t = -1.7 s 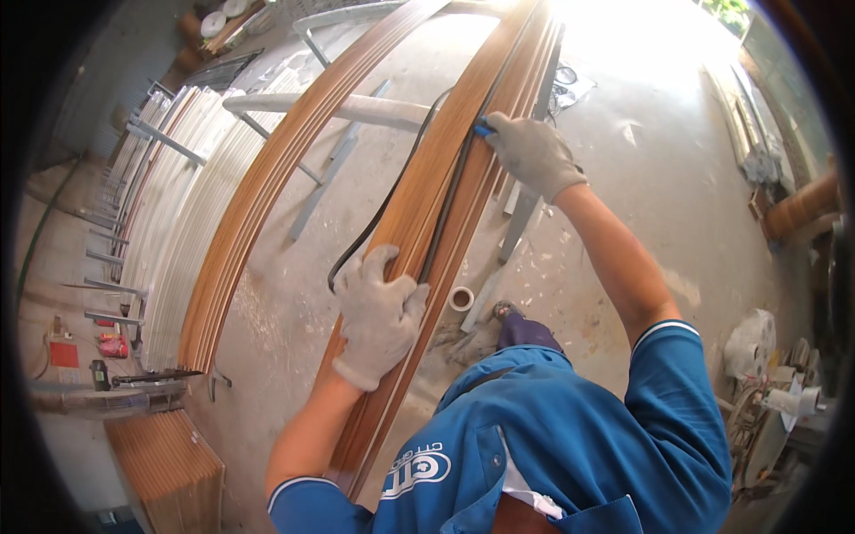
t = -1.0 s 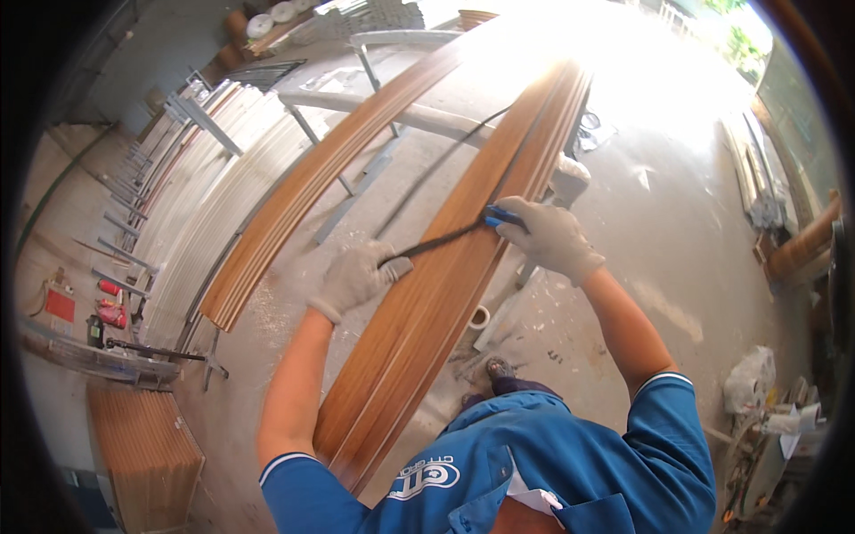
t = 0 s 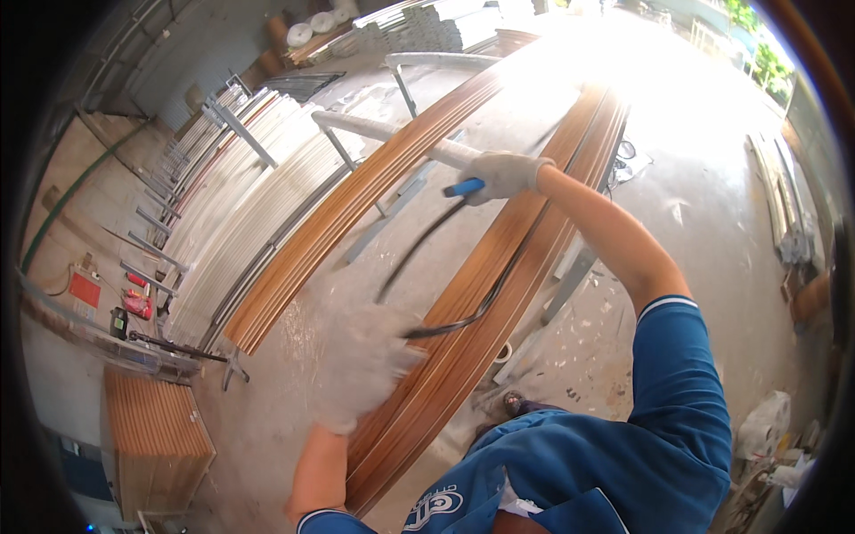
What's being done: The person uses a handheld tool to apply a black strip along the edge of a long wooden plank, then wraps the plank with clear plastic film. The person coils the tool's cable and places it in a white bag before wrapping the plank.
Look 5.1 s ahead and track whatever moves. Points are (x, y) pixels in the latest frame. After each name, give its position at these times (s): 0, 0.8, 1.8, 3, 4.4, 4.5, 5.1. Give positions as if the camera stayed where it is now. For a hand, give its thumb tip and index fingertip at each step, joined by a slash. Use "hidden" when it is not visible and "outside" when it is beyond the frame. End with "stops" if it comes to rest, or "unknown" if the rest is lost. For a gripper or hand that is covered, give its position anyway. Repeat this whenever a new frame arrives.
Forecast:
blue utility knife: (465, 188) (363, 469) (379, 465) (552, 323) (420, 411) (398, 435) (434, 442)
long black rubber strip: (474, 315) (416, 303) (325, 491) (419, 399) (388, 450) (383, 447) (351, 484)
left hand: (402, 331)/(393, 308) (383, 297)/(394, 274) (296, 531)/(290, 514) (355, 480)/(348, 471) (377, 475)/(372, 466) (377, 474)/(371, 465) (309, 529)/(303, 517)
right hand: (472, 207)/(465, 200) (359, 432)/(350, 436) (384, 466)/(368, 452) (544, 333)/(556, 310) (427, 427)/(437, 415) (410, 450)/(420, 437) (432, 450)/(430, 425)

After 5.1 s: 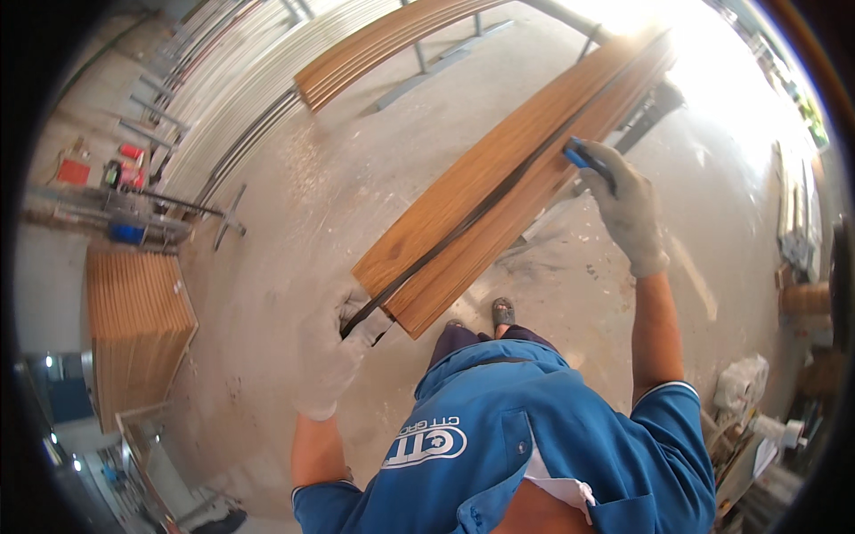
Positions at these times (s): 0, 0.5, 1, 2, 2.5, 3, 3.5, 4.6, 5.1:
blue utility knife: (588, 162) (590, 173) (575, 159) (441, 290) (467, 259) (564, 160) (486, 319) (401, 342) (406, 342)
long black rubber strip: (474, 216) (467, 233) (476, 226) (448, 247) (448, 247) (473, 221) (494, 204) (467, 242) (457, 258)
left hand: (383, 312)/(374, 293) (375, 328)/(379, 336) (385, 328)/(389, 322) (380, 330)/(388, 330) (371, 319)/(379, 322) (370, 314)/(379, 319) (376, 315)/(381, 311) (366, 344)/(371, 327) (360, 347)/(356, 339)
right hand: (586, 170)/(585, 142) (586, 179)/(593, 155) (575, 165)/(582, 150) (448, 316)/(459, 285) (467, 292)/(478, 268) (563, 173)/(573, 166) (472, 336)/(490, 294) (410, 381)/(419, 363) (408, 364)/(421, 348)

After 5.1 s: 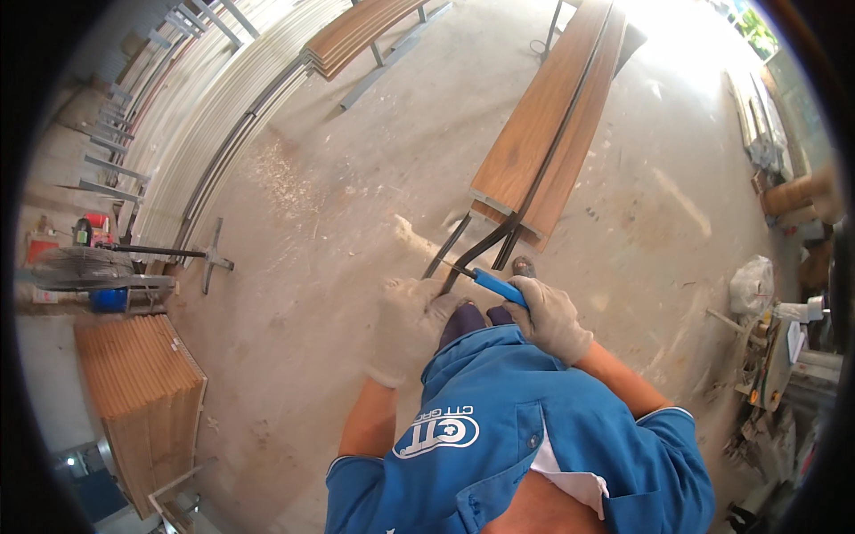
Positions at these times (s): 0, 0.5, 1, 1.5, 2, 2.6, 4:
blue utility knife: (496, 286) (564, 271) (624, 232) (687, 218) (704, 188) (684, 168) outside
long black rubber strip: (541, 174) (421, 223) (488, 58) outside outside outside hidden
left hand: (456, 300)/(447, 293) (396, 269)/(386, 269) (346, 45)/(350, 65) outside outside outside unknown
right hand: (505, 308)/(513, 287) (566, 290)/(571, 284) (614, 243)/(621, 247) (677, 219)/(678, 227) (704, 192)/(700, 201) (683, 173)/(683, 172) outside

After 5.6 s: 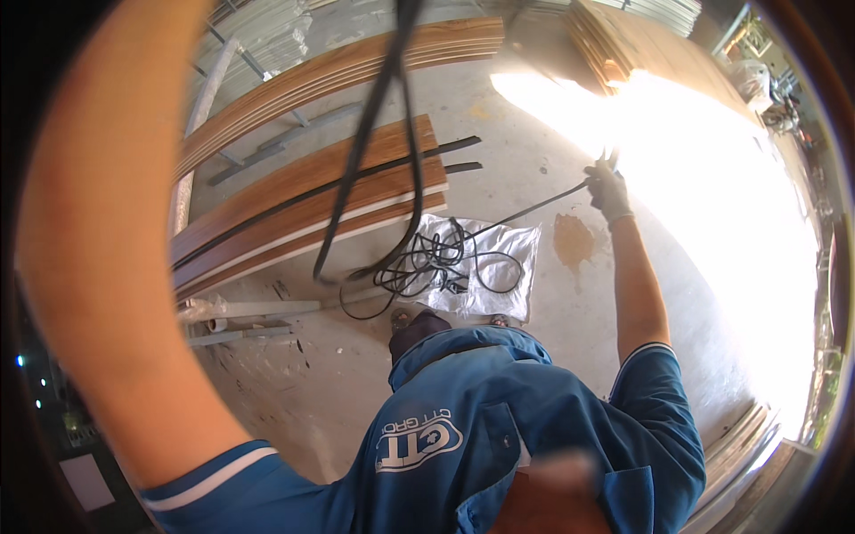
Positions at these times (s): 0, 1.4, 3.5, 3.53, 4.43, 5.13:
blue utility knife: (608, 163) (431, 266) (485, 255) (484, 256) (529, 267) (522, 264)
long black rubber strip: (374, 120) (382, 278) hidden hidden hidden hidden
tangled bundle of black rubber strip: (434, 263) (443, 275) (478, 250) (476, 250) (549, 246) (525, 251)
left hand: (721, 2)/(700, 3) (387, 281)/(383, 283) (475, 257)/(480, 257) (475, 258)/(480, 256) (328, 274)/(326, 273) (288, 308)/(291, 311)
right hand: (598, 156)/(594, 165) (435, 278)/(439, 265) (469, 262)/(475, 248) (468, 263)/(474, 248) (529, 248)/(529, 244) (512, 253)/(513, 252)

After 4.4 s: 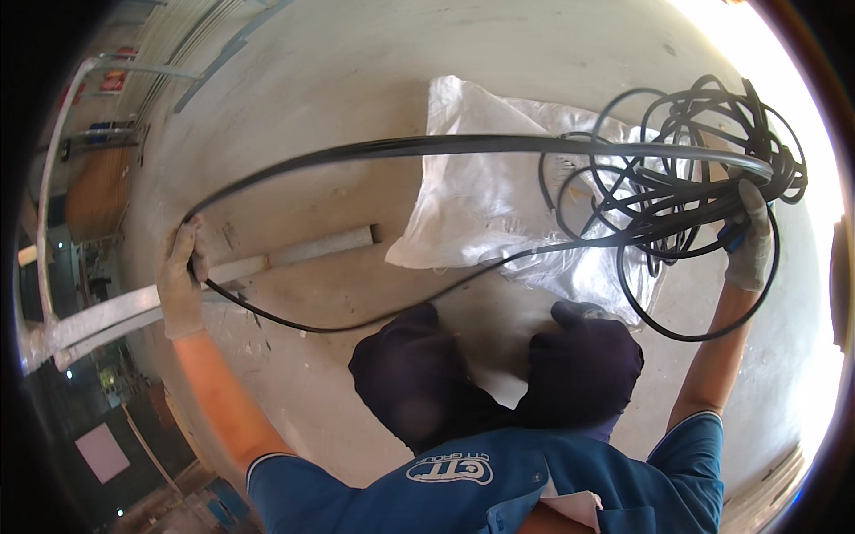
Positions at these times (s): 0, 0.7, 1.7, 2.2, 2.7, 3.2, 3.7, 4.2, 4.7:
blue utility knife: (732, 232) (710, 216) (676, 194) (707, 224) (714, 245) (721, 268) (548, 230) (529, 133) (515, 166)
tangled bundle of black rubber strip: (688, 180) (654, 186) (621, 186) (639, 191) (691, 231) (694, 218) (581, 204) (590, 179) (581, 186)
white woven sack: (528, 194) (528, 194) (528, 194) (528, 194) (545, 195) (548, 198) (559, 194) (571, 187) (560, 186)
left hand: (188, 225)/(199, 219) (192, 281)/(202, 283) (477, 250)/(468, 253) (508, 236)/(507, 238) (526, 205)/(509, 196) (485, 165)/(479, 156) (481, 146)/(480, 148) (494, 215)/(489, 218) (438, 166)/(441, 169)
right hand: (746, 179)/(734, 168) (692, 180)/(688, 177) (660, 157)/(654, 156) (700, 190)/(688, 189) (752, 295)/(741, 259) (748, 233)/(729, 215) (552, 261)/(547, 226) (507, 140)/(533, 133) (532, 205)/(530, 163)

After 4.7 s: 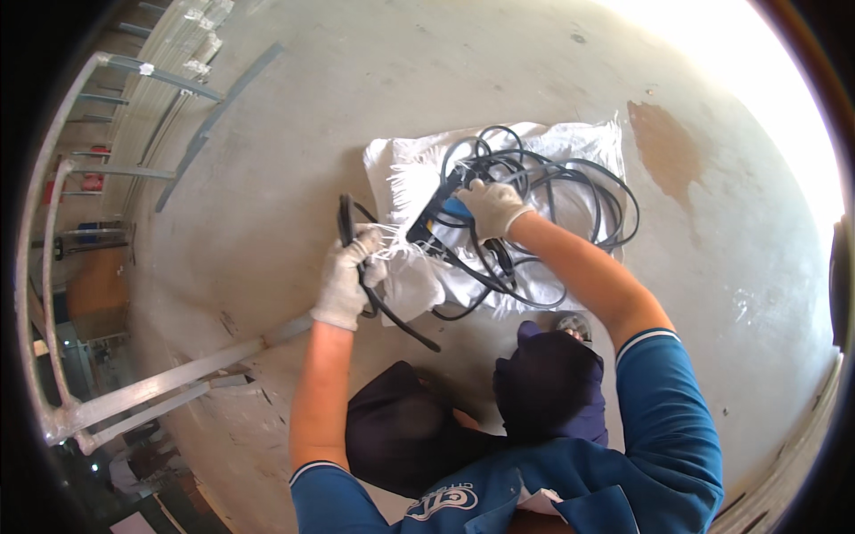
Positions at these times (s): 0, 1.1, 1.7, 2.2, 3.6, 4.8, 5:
blue utility knife: (456, 207) (538, 179) (538, 178) (538, 178) (530, 224) (536, 213) (538, 203)
tangled bundle of black rubber strip: (514, 207) (487, 204) (505, 185) (473, 223) (465, 237) (465, 230) (470, 219)
left hand: (373, 230)/(378, 233) (408, 227)/(409, 231) (440, 300)/(439, 297) (371, 239)/(375, 247) (430, 238)/(416, 252) (423, 234)/(428, 241) (446, 206)/(437, 194)
right hand: (481, 238)/(469, 200) (523, 206)/(532, 201) (410, 185)/(416, 174) (543, 191)/(541, 182) (544, 232)/(540, 228) (518, 207)/(518, 211) (520, 197)/(521, 202)

